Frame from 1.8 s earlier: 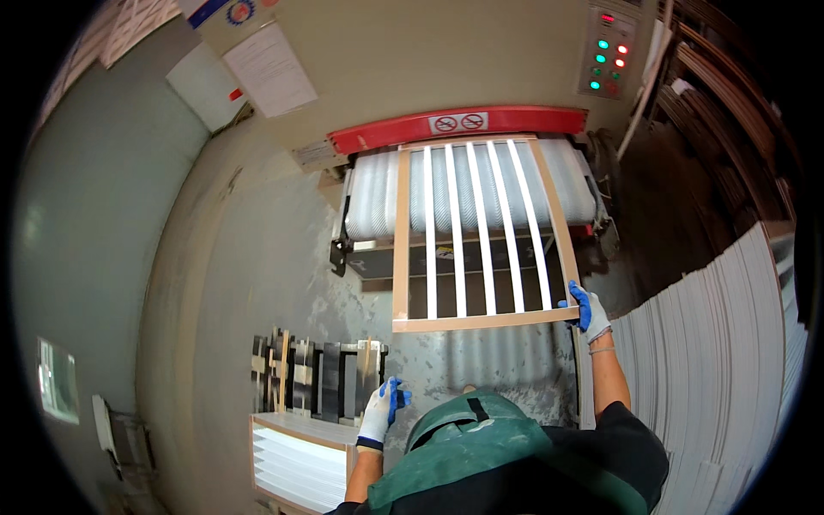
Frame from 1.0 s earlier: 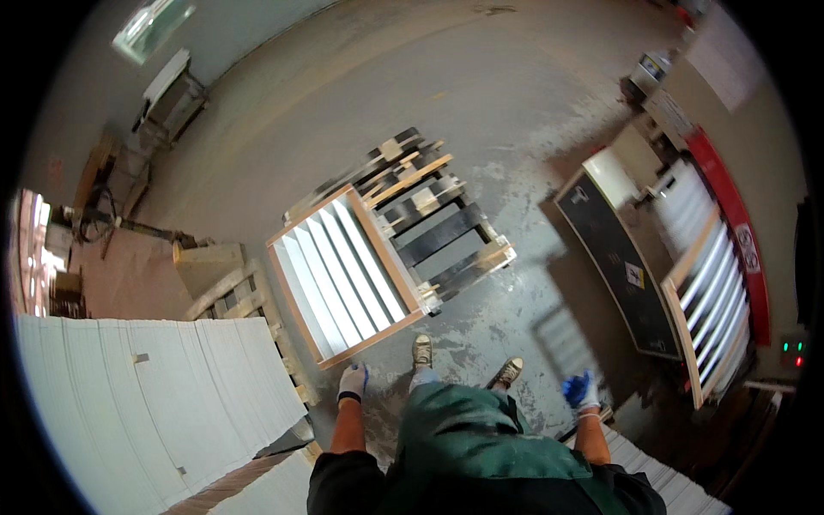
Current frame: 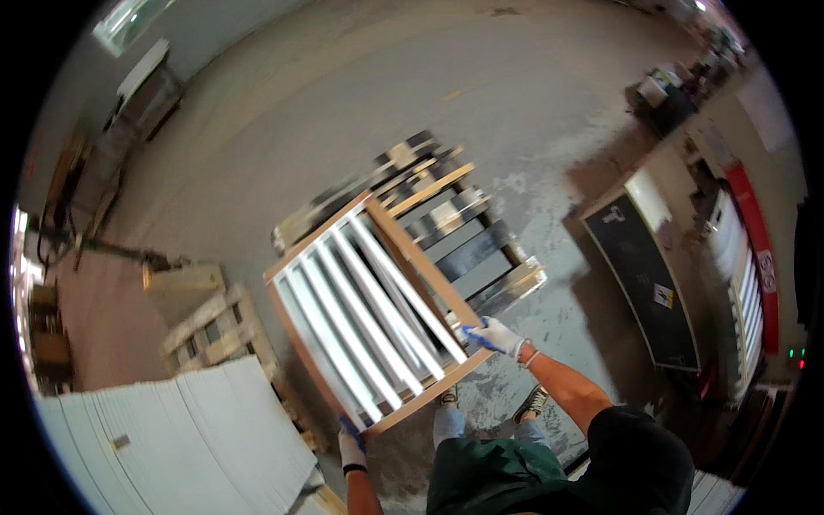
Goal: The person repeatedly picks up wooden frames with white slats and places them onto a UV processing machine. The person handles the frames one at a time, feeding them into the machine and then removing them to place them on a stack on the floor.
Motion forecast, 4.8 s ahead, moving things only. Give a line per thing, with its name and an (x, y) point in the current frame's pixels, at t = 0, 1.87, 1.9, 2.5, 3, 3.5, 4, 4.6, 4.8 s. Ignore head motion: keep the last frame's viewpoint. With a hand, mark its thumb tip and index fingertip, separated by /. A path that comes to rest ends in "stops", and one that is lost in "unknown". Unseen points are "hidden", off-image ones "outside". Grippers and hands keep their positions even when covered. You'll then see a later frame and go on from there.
wooden frame with white slats: (375, 319) (768, 370) (769, 370) (762, 340) (786, 330) stops
wooden frame with white slats: (373, 314) (740, 349) (742, 350) (749, 329) (748, 338) (741, 370) (731, 389) (725, 391) (722, 388)
left hand: (341, 418)/(355, 414) (669, 341)/(666, 328) (677, 344)/(669, 330) (703, 314)/(679, 326) (701, 322)/(682, 335) (680, 374)/(665, 370) (670, 388)/(649, 399) (664, 392)/(642, 403) (654, 387)/(634, 399)
right hand: (466, 328)/(472, 333) (705, 429)/(700, 432) (706, 427)/(701, 430) (713, 415)/(711, 408) (713, 412)/(709, 409) (693, 450)/(689, 448) (684, 469)/(678, 466) (677, 472)/(672, 468) (677, 470)/(672, 466)

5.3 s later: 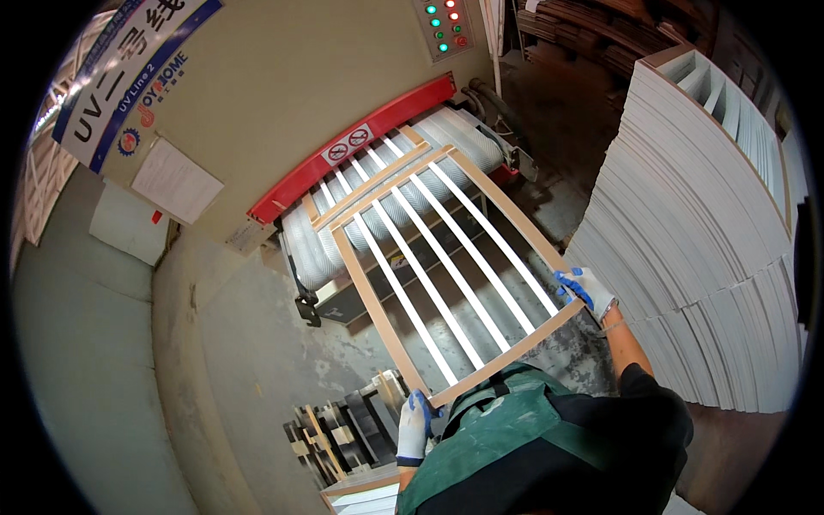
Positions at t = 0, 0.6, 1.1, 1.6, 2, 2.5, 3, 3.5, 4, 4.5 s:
wooden frame with white slats: (444, 268) (433, 242) (419, 225) (400, 214) (382, 200) stops
wooden frame with white slats: hidden hidden hidden hidden hidden hidden outside outside (273, 477) (389, 291)
wooden frame with white slats: (364, 500) (364, 500) (364, 500) (364, 500) (364, 500) outside outside outside (291, 455) (396, 280)
left hand: (419, 393)/(427, 407) (393, 362)/(408, 374) (385, 344)/(400, 347) (405, 396)/(419, 396) (444, 479)/(439, 476) outside outside outside (383, 487)/(382, 484) (373, 382)/(371, 381)
right hand: (560, 273)/(558, 277) (542, 237)/(540, 246) (522, 216)/(519, 230) (509, 193)/(504, 200) (529, 189)/(513, 203) (430, 429)/(438, 428) (411, 466)/(415, 455) (382, 475)/(394, 466) (460, 365)/(462, 361) (529, 279)/(532, 284)

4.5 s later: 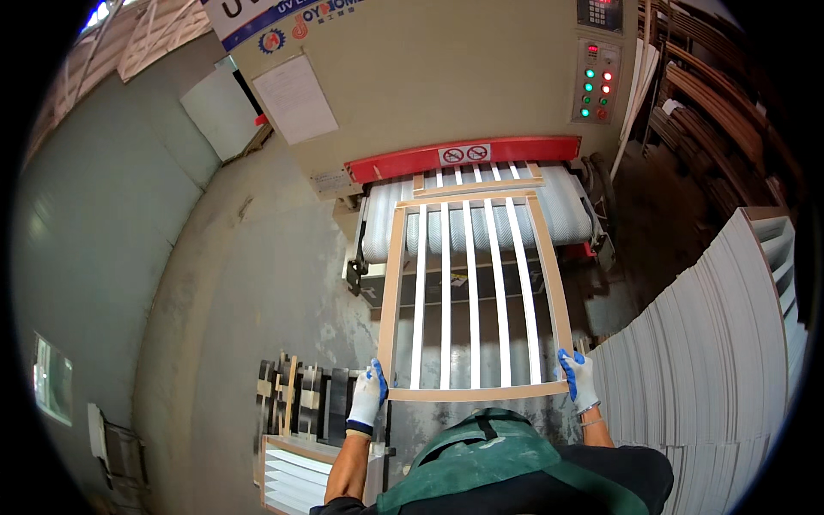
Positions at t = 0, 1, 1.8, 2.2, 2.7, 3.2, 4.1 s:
wooden frame with white slats: (471, 294) (481, 239) (471, 211) stops
wooden frame with white slats: (471, 290) (482, 243) (481, 276) (489, 303) (492, 316) (497, 310) (496, 291)
left hand: (378, 368)/(376, 365) (393, 321)/(406, 336) (406, 365)/(410, 383) (407, 394)/(413, 411) (408, 410)/(410, 416) (409, 405)/(412, 421) (413, 380)/(417, 399)
right hand: (562, 352)/(561, 358) (574, 293)/(566, 291) (583, 331)/(577, 334) (594, 358)/(586, 360) (597, 374)/(589, 377) (596, 372)/(590, 372) (593, 342)/(586, 346)

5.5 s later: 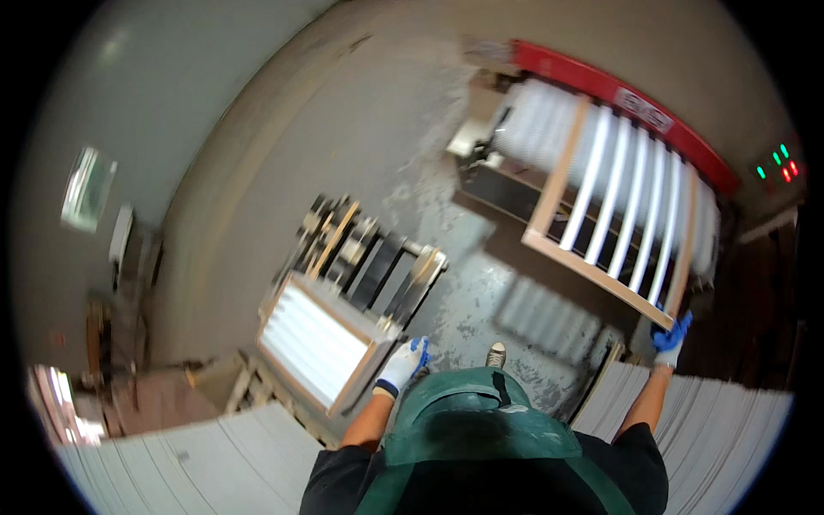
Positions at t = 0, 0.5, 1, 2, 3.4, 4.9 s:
wooden frame with white slats: (621, 206) (641, 173) (641, 173) (641, 173) hidden hidden
wooden frame with white slats: hidden hidden hidden (348, 296) (674, 251) (687, 197)
wooden frame with white slats: (315, 344) (305, 341) (291, 339) (385, 279) (654, 237) (642, 285)
left hand: (421, 355)/(425, 340) (344, 409)/(342, 411) (333, 408)/(339, 412) (329, 367)/(338, 361) (491, 250)/(484, 277) (477, 322)/(484, 310)
right hand: (682, 315)/(670, 305) (465, 347)/(467, 356) (376, 339)/(386, 331) (501, 347)/(505, 347) (651, 327)/(643, 324) (634, 383)/(627, 380)

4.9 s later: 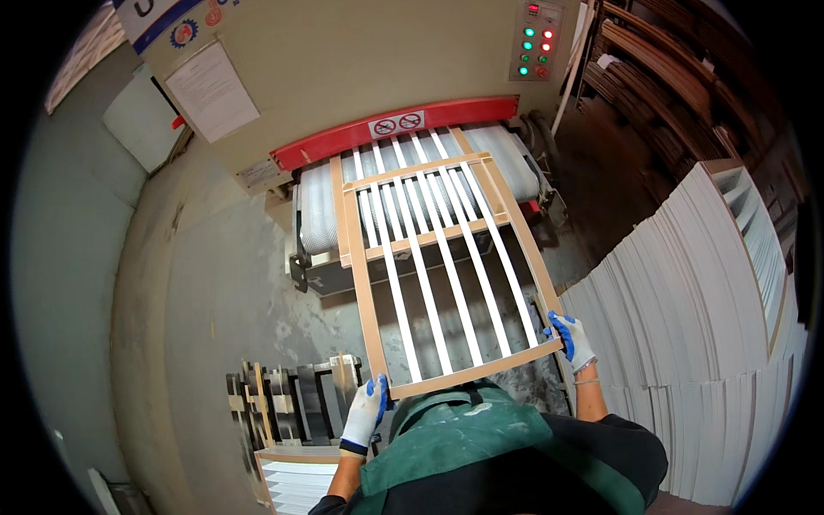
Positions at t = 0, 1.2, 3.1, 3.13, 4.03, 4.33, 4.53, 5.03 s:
wooden frame with white slats: (444, 270) (446, 280) (427, 215) (428, 215) (416, 158) stops
wooden frame with white slats: hidden hidden hidden hidden hidden (307, 492) (303, 498) (283, 458)
wooden frame with white slats: (300, 484) (300, 484) (300, 484) (300, 484) (286, 502) (282, 502) (274, 507) (255, 472)
left hand: (386, 390)/(384, 378) (388, 403)/(386, 397) (382, 432)/(377, 424) (381, 441)/(375, 434) outside outside outside outside/(356, 509)
right hand: (554, 316)/(548, 319) (555, 330)/(550, 331) (542, 238)/(532, 238) (544, 237)/(531, 240) (355, 447)/(360, 440) (350, 446)/(359, 436) (334, 451)/(345, 446) (365, 424)/(375, 420)

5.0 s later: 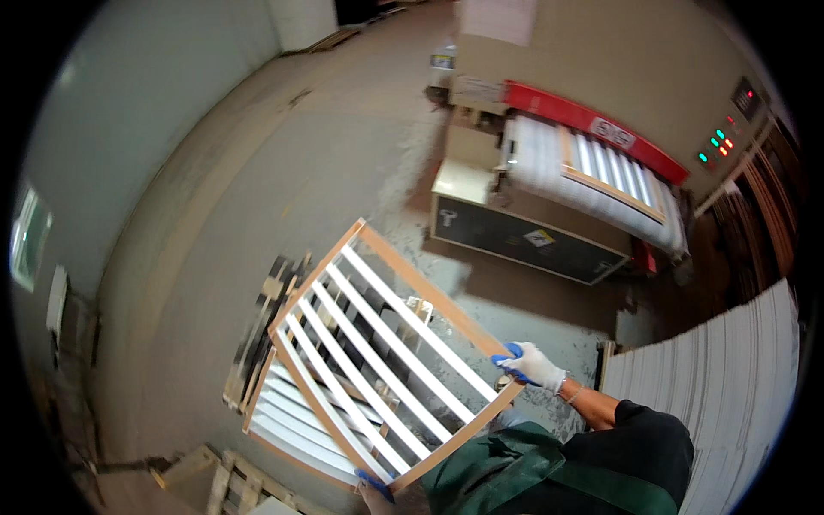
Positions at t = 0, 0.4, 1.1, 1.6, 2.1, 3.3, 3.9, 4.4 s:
wooden frame with white slats: (384, 359) (628, 259) (675, 235) (656, 207) (641, 193) (671, 178) stops
wooden frame with white slats: (384, 354) (632, 255) (675, 232) (684, 193) (671, 174) (685, 228) (697, 242) (700, 244)
left hand: (360, 469)/(369, 460) (442, 362)/(437, 367) (508, 294)/(500, 288) (536, 274)/(525, 298) (539, 245)/(537, 266) (506, 334)/(515, 311) (548, 320)/(535, 337) (556, 325)/(541, 344)
right hand: (497, 362)/(502, 364) (624, 348)/(622, 346) (661, 322)/(654, 332) (661, 300)/(653, 311) (663, 294)/(655, 291) (664, 340)/(653, 343) (657, 355)/(648, 360) (659, 357)/(650, 362)

